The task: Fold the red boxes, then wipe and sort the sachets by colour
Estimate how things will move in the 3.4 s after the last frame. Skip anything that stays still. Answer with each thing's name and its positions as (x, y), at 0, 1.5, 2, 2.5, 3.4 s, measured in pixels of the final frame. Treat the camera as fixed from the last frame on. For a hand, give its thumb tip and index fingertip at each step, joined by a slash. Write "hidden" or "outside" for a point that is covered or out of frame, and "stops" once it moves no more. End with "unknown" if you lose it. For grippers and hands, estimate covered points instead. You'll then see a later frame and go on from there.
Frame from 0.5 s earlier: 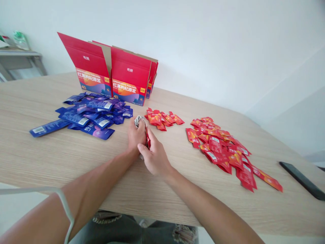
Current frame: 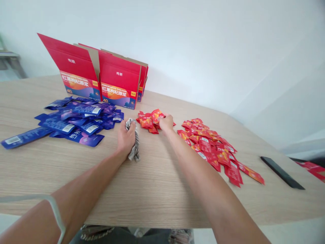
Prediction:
grey and white striped cloth: (135, 141) hidden (145, 150) (137, 149) (129, 130)
red sachet: (183, 136) (135, 141) (147, 137) (140, 137) (138, 144)
right hand: (159, 119)/(159, 115) (129, 147)/(131, 125) (147, 128)/(145, 123) (140, 145)/(134, 123) (129, 153)/(132, 131)

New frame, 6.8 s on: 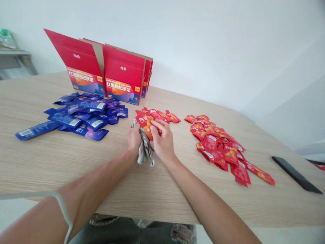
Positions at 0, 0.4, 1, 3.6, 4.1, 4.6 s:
grey and white striped cloth: (145, 147) (135, 130) (142, 137) (144, 143) (139, 139) (134, 125)
red sachet: (145, 125) (140, 138) (168, 106) hidden hidden hidden
red sachet: (211, 142) (211, 142) (211, 142) (149, 128) (150, 131) (141, 138)
left hand: (142, 120)/(146, 125) (133, 119)/(133, 126) (143, 118)/(142, 123) (144, 121)/(146, 125) (134, 111)/(136, 123) (137, 121)/(137, 124)
right hand: (151, 125)/(149, 119) (129, 144)/(133, 126) (169, 112)/(167, 102) (146, 127)/(149, 116) (154, 136)/(152, 111) (132, 140)/(136, 122)

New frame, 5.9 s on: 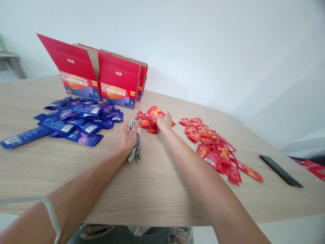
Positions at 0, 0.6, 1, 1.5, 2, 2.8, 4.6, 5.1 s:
grey and white striped cloth: (136, 142) (136, 142) (140, 146) (140, 145) (129, 134) (138, 149) (131, 142) (142, 148)
red sachet: (212, 161) (214, 159) (216, 158) (155, 131) (132, 126) (139, 129) (135, 137) (145, 132)
left hand: (137, 123)/(136, 127) (137, 122)/(136, 126) (142, 126)/(140, 128) (142, 125)/(141, 128) (129, 125)/(127, 129) (137, 125)/(136, 130) (133, 124)/(130, 130) (139, 124)/(142, 130)

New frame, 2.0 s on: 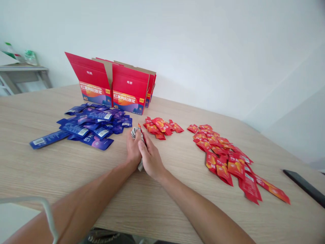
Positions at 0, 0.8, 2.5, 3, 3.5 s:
grey and white striped cloth: (137, 139) (146, 154) (139, 147) (150, 154) (141, 149)
red sachet: (141, 132) (148, 136) (144, 143) (153, 138) (149, 142)
left hand: (137, 130)/(136, 134) (146, 131)/(144, 136) (141, 129)/(139, 136) (148, 130)/(150, 136) (138, 126)/(137, 134)
right hand: (138, 140)/(139, 130) (145, 137)/(145, 127) (135, 146)/(139, 130) (155, 134)/(153, 129) (146, 142)/(140, 139)

